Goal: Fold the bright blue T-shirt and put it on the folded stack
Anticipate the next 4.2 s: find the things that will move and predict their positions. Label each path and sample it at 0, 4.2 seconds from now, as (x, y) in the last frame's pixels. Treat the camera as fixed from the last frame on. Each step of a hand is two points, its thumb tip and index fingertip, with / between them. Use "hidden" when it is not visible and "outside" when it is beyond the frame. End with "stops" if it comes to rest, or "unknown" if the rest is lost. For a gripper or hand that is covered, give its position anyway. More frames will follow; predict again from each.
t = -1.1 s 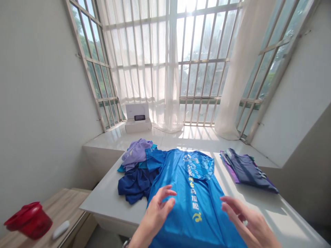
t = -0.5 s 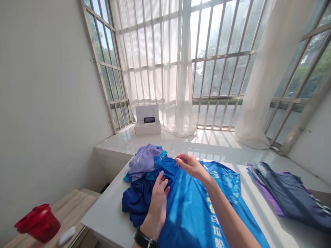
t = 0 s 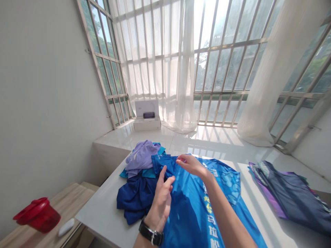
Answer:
bright blue T-shirt: (199, 205) (199, 195)
left hand: (172, 176)/(166, 166) (173, 153)/(174, 155)
right hand: (177, 159)/(176, 163) (192, 163)/(194, 163)

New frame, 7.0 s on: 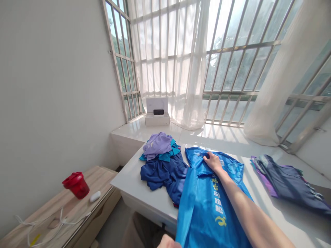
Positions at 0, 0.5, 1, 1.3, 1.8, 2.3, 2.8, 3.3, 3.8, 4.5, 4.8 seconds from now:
bright blue T-shirt: (212, 198) (212, 196) (214, 194) (214, 191) (214, 187) (214, 185) (214, 184) (214, 178) (209, 176) stops
navy shirt with striped trim: (164, 176) (164, 176) (164, 176) (164, 176) (164, 176) (155, 174) (154, 173) (151, 170) stops
right hand: (204, 156)/(205, 156) (203, 163)/(202, 155) (222, 171)/(222, 166) (220, 175)/(222, 167) (222, 176)/(224, 168) (222, 176)/(224, 168) (222, 176)/(224, 168) (222, 176)/(224, 168) (221, 177)/(226, 169) (218, 177)/(222, 168) (218, 177)/(222, 168)

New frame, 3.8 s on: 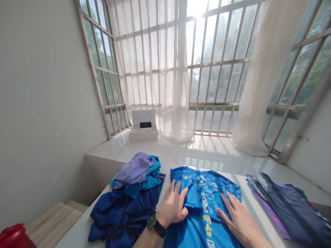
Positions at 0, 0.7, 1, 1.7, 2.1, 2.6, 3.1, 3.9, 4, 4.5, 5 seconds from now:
bright blue T-shirt: (203, 210) (202, 212) (202, 212) (202, 212) (203, 215) (205, 222) (209, 223) (208, 221) (208, 220) (208, 217) (208, 216)
left hand: (188, 211)/(188, 189) (175, 196)/(183, 189) (178, 200)/(184, 186) (185, 209)/(186, 189) (191, 210)/(187, 190) (197, 215)/(190, 192) (185, 180)/(187, 179) (192, 180)/(191, 181) (191, 177)/(191, 179) (185, 174)/(183, 175) (178, 174)/(179, 175)
right hand: (217, 209)/(221, 195) (214, 211)/(217, 195) (214, 211)/(216, 195) (214, 211)/(217, 196) (214, 211)/(217, 195) (215, 214)/(219, 197) (222, 189)/(219, 185) (215, 187)/(215, 187) (215, 187)/(216, 188) (215, 186)/(216, 188) (222, 188)/(220, 189)

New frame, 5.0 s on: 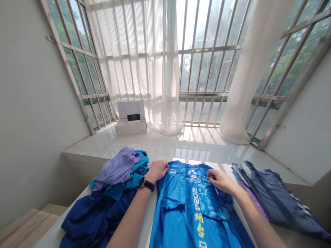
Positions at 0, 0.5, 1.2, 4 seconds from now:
bright blue T-shirt: (195, 207) (196, 208) (196, 220) hidden
left hand: (166, 168)/(168, 169) (174, 169)/(173, 167) (183, 185)/(181, 173) unknown
right hand: (210, 178)/(207, 180) (208, 172)/(205, 172) (198, 190)/(201, 177) unknown

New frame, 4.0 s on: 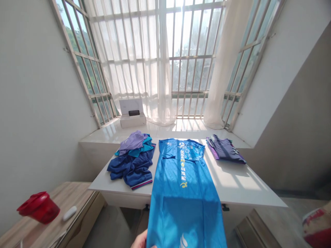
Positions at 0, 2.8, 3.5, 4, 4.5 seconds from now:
bright blue T-shirt: hidden (182, 165) (182, 172) (181, 169) (181, 168)

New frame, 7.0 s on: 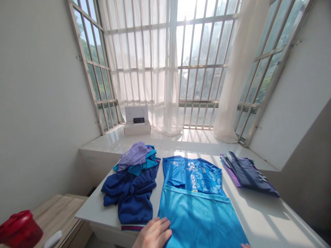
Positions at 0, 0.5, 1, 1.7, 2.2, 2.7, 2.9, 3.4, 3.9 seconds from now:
bright blue T-shirt: (195, 204) (197, 204) (199, 204) (193, 197) (193, 195) (195, 194) (196, 187) (196, 182) (188, 176)

